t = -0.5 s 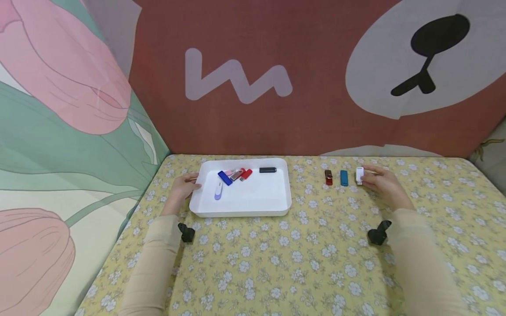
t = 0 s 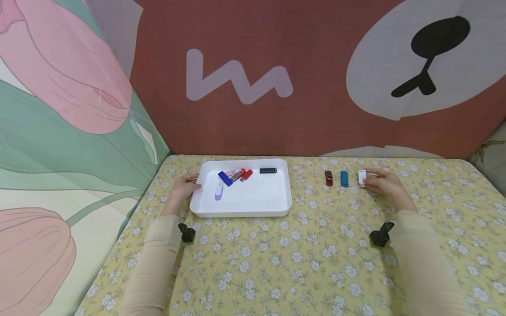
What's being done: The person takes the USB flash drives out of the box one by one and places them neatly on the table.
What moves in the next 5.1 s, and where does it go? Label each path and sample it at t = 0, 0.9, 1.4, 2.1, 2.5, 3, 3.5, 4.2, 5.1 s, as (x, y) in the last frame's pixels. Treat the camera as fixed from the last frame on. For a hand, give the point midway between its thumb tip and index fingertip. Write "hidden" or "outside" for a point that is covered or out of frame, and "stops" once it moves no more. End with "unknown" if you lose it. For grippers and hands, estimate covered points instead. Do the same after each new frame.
right hand: (367, 173) (365, 174) (366, 177) (366, 178) (365, 178) (367, 177) (347, 155) (289, 157) (272, 169)

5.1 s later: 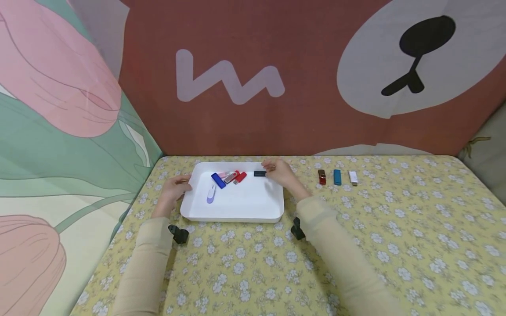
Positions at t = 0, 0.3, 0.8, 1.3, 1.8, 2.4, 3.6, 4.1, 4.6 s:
black USB flash drive: (260, 174) (260, 173) (261, 173) (259, 179) (259, 181) (257, 183) (267, 164) (287, 161) (313, 163)
right hand: (266, 169) (266, 171) (263, 174) (263, 179) (261, 183) (260, 185) (270, 161) (291, 156) (317, 157)

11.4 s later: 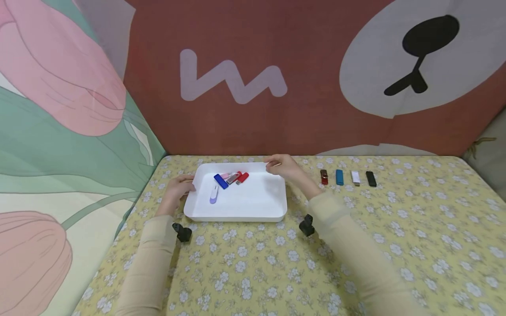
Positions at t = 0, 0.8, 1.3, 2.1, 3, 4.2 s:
bright red USB flash drive: (243, 177) (243, 177) (247, 179) (246, 185) (248, 188) (252, 179)
right hand: (267, 165) (255, 175) (254, 178) (253, 183) (252, 186) (256, 180)

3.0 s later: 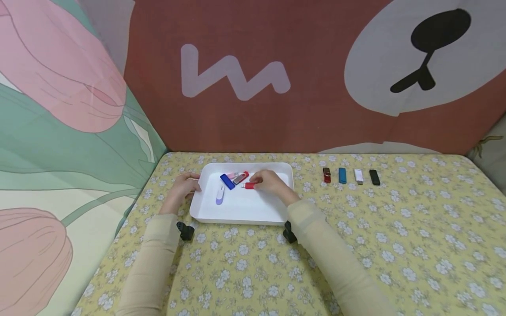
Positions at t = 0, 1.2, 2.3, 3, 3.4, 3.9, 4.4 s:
bright red USB flash drive: (250, 185) (254, 177) (256, 174) (276, 168) (292, 169) (311, 175) (323, 180)
right hand: (254, 184) (257, 178) (257, 170) (277, 164) (294, 166) (311, 171) (324, 177)

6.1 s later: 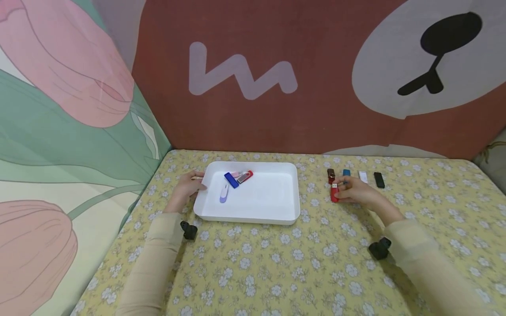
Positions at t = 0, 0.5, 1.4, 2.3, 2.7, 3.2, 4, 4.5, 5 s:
right hand: (336, 188) (336, 188) (337, 191) (331, 172) (315, 167) (290, 168) (258, 175) (254, 175) (249, 175)

